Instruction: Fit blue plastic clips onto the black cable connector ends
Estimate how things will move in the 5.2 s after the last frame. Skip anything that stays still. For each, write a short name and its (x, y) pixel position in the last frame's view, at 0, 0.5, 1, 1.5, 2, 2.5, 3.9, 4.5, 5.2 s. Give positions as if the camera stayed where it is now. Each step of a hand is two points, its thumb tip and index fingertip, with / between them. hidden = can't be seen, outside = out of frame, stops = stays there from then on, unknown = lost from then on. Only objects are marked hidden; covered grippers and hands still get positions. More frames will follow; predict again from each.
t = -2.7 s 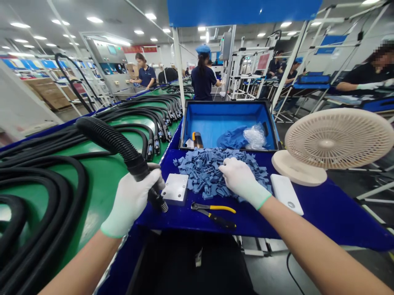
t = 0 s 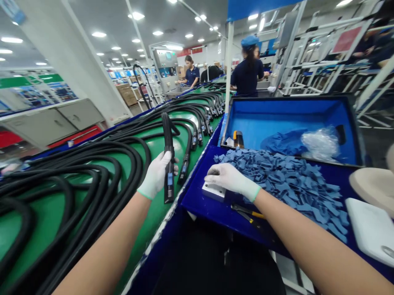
black corrugated hose with connector: (167, 135) (175, 168) stops
black corrugated hose with connector: hidden (115, 216) (89, 212) (120, 165) (162, 196) (161, 193) (167, 187) (166, 182) (173, 190)
pliers with yellow and black handles: (251, 216) (251, 216) (251, 216) (251, 216) (251, 216) (247, 214) (233, 214) (242, 206) (248, 209)
blue plastic clip: (170, 179) (152, 205) stops
left hand: (172, 153)/(176, 157) (115, 238)/(109, 230) (77, 247)/(87, 239) (132, 174)/(141, 176) (196, 229)/(207, 234) (207, 199)/(208, 190) (224, 192)/(228, 183) (219, 184)/(222, 178) (233, 214)/(245, 211)
right hand: (207, 179)/(209, 180) (208, 181)/(208, 182) (205, 182)/(204, 181) (166, 240)/(159, 213) (233, 230)/(231, 224) (256, 226)/(260, 229) (232, 222)/(227, 207) (265, 223)/(246, 205) (241, 225)/(240, 201)

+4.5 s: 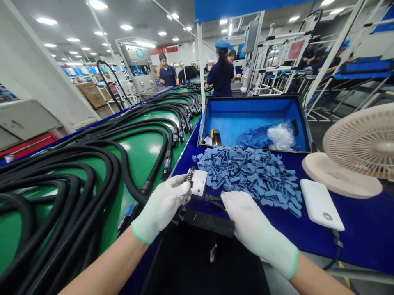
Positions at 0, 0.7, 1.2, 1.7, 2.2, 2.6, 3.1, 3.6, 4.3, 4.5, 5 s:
black corrugated hose with connector: (134, 192) (140, 200) (134, 204) (128, 182) (150, 150) (164, 130) (172, 131) (175, 130) (152, 167) stops
blue plastic clip: hidden hidden hidden hidden (210, 176) (212, 171) (185, 170) (186, 172) (128, 209) stops
left hand: (192, 185)/(196, 179) (208, 212)/(218, 207) (208, 219)/(211, 179) (166, 198)/(168, 192) unknown
right hand: (239, 215)/(222, 201) (215, 222)/(214, 199) (214, 226)/(210, 202) (198, 235)/(197, 220) (211, 181)/(213, 179) (212, 173)/(209, 168) (185, 175)/(191, 176) (182, 177)/(192, 179) (186, 180)/(189, 181) (186, 182)/(189, 182) (188, 183)/(188, 184)

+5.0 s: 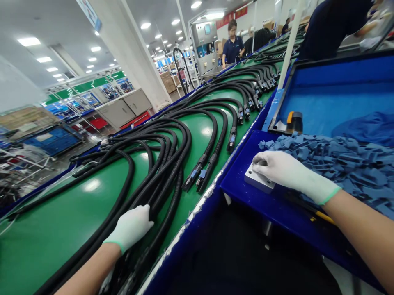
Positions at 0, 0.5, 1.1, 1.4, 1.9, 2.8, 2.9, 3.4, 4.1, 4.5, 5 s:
black corrugated hose with connector: (154, 190) (149, 160) (190, 145) (202, 153) (205, 174) (212, 161) (212, 161) (215, 162) (219, 165) (222, 163) (220, 161)
pliers with yellow and black handles: (317, 215) (317, 215) (317, 215) (317, 215) (320, 208) (289, 194) (288, 194) (276, 193) (288, 203) (290, 198) (313, 208)
left hand: (152, 221)/(149, 212) (152, 180)/(154, 179) (211, 159)/(205, 157) (215, 170)/(206, 160) (250, 198)/(251, 196) (261, 174)/(260, 172) (261, 175)/(260, 173) (267, 182)/(264, 182) (278, 178)/(280, 170) (289, 178)/(282, 165) (289, 190)/(297, 182)
right hand: (257, 166)/(256, 166) (241, 188)/(234, 182) (232, 221)/(226, 196) (247, 220)/(236, 196) (335, 235)/(328, 228) (285, 219)/(269, 203) (284, 219)/(269, 202) (279, 199)/(264, 190) (282, 206)/(279, 203) (300, 213)/(292, 209) (313, 234)/(315, 199)

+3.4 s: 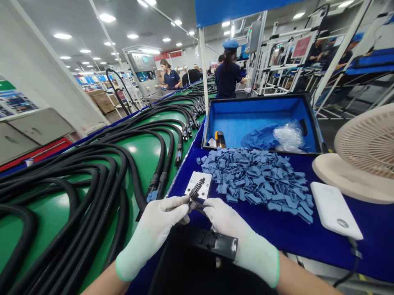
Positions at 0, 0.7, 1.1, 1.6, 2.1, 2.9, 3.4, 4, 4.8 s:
black corrugated hose with connector: (140, 199) (144, 200) (145, 198) (146, 196) (148, 201) (144, 186) (150, 129) (173, 131) (176, 129)
pliers with yellow and black handles: (203, 208) (212, 214) (213, 209) (228, 212) (242, 214) stops
blue plastic clip: hidden hidden hidden hidden hidden hidden hidden (229, 168) (189, 173)
left hand: (189, 204)/(192, 202) (199, 196)/(202, 187) (202, 195)/(202, 183) (205, 205)/(210, 196) (212, 218)/(222, 219) (177, 204)/(181, 200) (181, 155)/(180, 155) (192, 158)/(190, 158) (192, 158)/(193, 155)
right hand: (207, 213)/(196, 209) (210, 218)/(208, 217) (221, 220)/(217, 217) (229, 234)/(227, 203) (221, 233)/(217, 206) (200, 259)/(199, 228) (235, 186)/(237, 187) (229, 173)/(225, 166) (185, 180)/(198, 183)

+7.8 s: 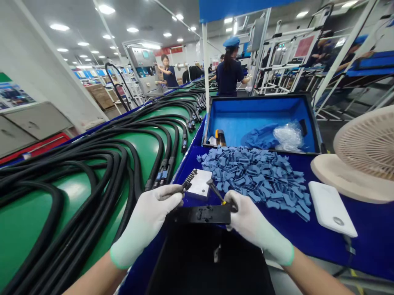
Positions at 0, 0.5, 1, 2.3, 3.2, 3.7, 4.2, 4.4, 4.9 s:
black corrugated hose with connector: (128, 211) (130, 209) (144, 196) (154, 188) (149, 202) (138, 167) (162, 125) (169, 123) (177, 130)
pliers with yellow and black handles: (223, 199) (203, 201) hidden hidden (239, 212) stops
blue plastic clip: hidden hidden hidden hidden hidden hidden (241, 172) (241, 162) (203, 173)
left hand: (183, 193)/(184, 188) (189, 195)/(193, 189) (201, 190)/(201, 176) (213, 209)/(220, 201) (215, 216)/(217, 176) (170, 191)/(170, 183) (189, 154)/(186, 155) (192, 149)/(190, 145) (195, 154)/(192, 152)
right hand: (228, 212)/(228, 211) (212, 220)/(195, 215) unknown

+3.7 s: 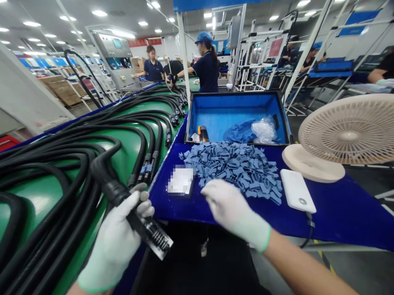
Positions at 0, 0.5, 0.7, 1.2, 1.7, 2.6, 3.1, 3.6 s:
black corrugated hose with connector: (102, 172) (131, 122) (139, 120) (151, 128) (151, 128) hidden hidden hidden
black corrugated hose with connector: hidden hidden hidden hidden hidden (95, 234) (84, 205) (113, 220)
blue plastic clip: hidden (221, 167) (220, 158) (183, 171) (168, 171) hidden hidden (53, 269)
left hand: (144, 194)/(145, 186) (164, 152)/(162, 154) (168, 147)/(167, 143) (172, 153)/(171, 151) (174, 153)/(173, 151) (93, 261)/(89, 254) (110, 223)/(109, 215) (151, 248)/(159, 249)
right hand: (212, 200)/(201, 199) (221, 170)/(221, 168) (219, 161)/(217, 154) (184, 176)/(187, 180) (166, 177)/(176, 180) (166, 187)/(166, 188) (140, 252)/(129, 245) (192, 233)/(198, 239)

